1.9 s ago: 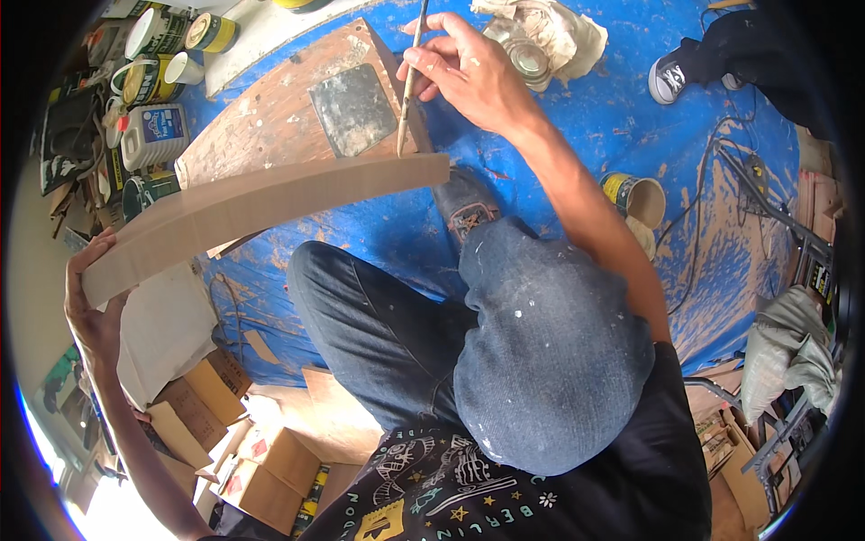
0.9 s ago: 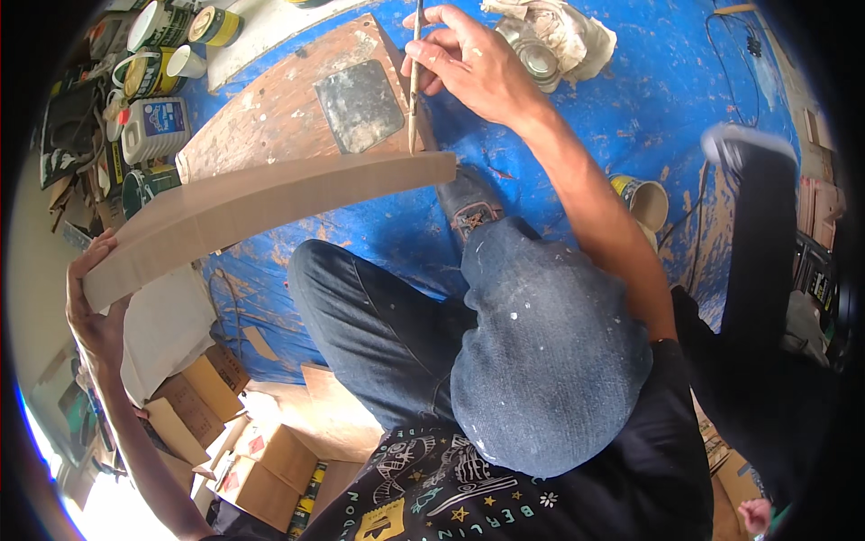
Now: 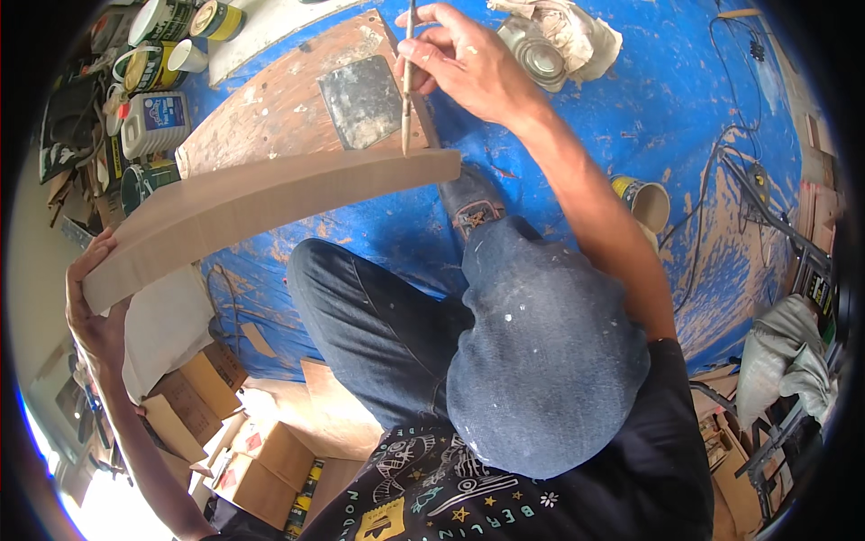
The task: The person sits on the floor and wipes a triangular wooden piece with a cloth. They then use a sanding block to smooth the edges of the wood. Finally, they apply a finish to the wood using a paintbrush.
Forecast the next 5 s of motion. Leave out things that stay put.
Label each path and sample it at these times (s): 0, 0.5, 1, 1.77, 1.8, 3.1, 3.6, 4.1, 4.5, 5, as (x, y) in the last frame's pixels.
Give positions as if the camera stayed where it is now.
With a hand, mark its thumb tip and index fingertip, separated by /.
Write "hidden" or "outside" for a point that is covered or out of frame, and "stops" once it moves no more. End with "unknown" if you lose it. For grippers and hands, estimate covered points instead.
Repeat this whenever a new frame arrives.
triangular wooden panel: (262, 200) (263, 200) (262, 199) (263, 200) (262, 200) (248, 185) (238, 183) (246, 177) (222, 186) (240, 156)
thin wooden paintbrush: (408, 72) (394, 73) (391, 69) (384, 72) (389, 71) (707, 225) (682, 230) (700, 216) (707, 227) (679, 205)
left hand: (125, 282)/(103, 247) (125, 280)/(103, 245) (126, 282)/(103, 247) (126, 280)/(103, 245) (126, 280)/(103, 244) (137, 243)/(108, 209) (134, 235)/(113, 189) (147, 223)/(121, 187) (117, 267)/(84, 240) (182, 250)/(141, 243)
right hand: (399, 47)/(404, 31) (385, 48)/(392, 31) (395, 36)/(399, 30) (384, 37)/(392, 29) (387, 36)/(395, 28) (731, 253)/(722, 232) (696, 235)/(688, 222) (721, 232)/(712, 218) (723, 241)/(716, 228) (695, 219)/(688, 219)

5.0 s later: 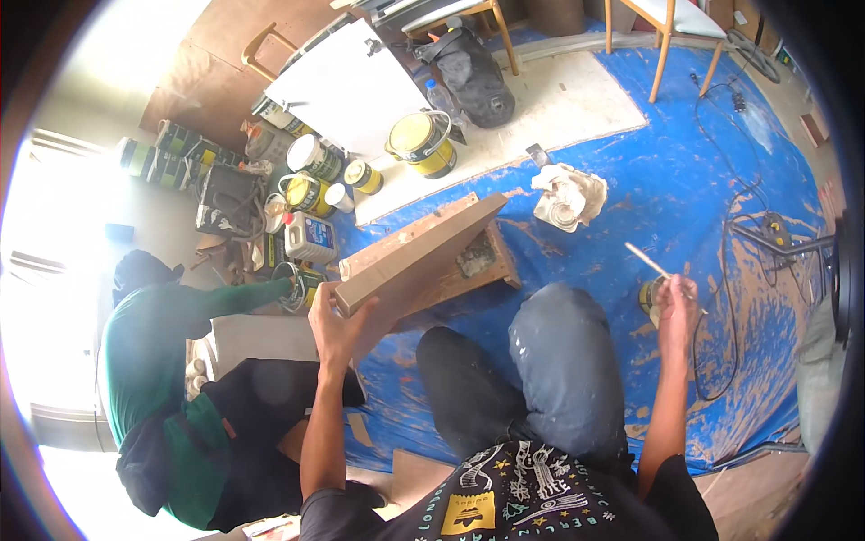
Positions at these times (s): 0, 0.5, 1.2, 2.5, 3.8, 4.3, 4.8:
thin wooden paintbrush: (664, 275) (499, 280) (474, 277) (470, 282) (476, 278) (466, 287) (466, 286)
right hand: (676, 278)/(674, 281) (502, 288)/(501, 280) (479, 281)/(469, 268) (475, 285)/(464, 274) (479, 281)/(468, 270) (471, 288)/(460, 276) (468, 291)/(457, 276)

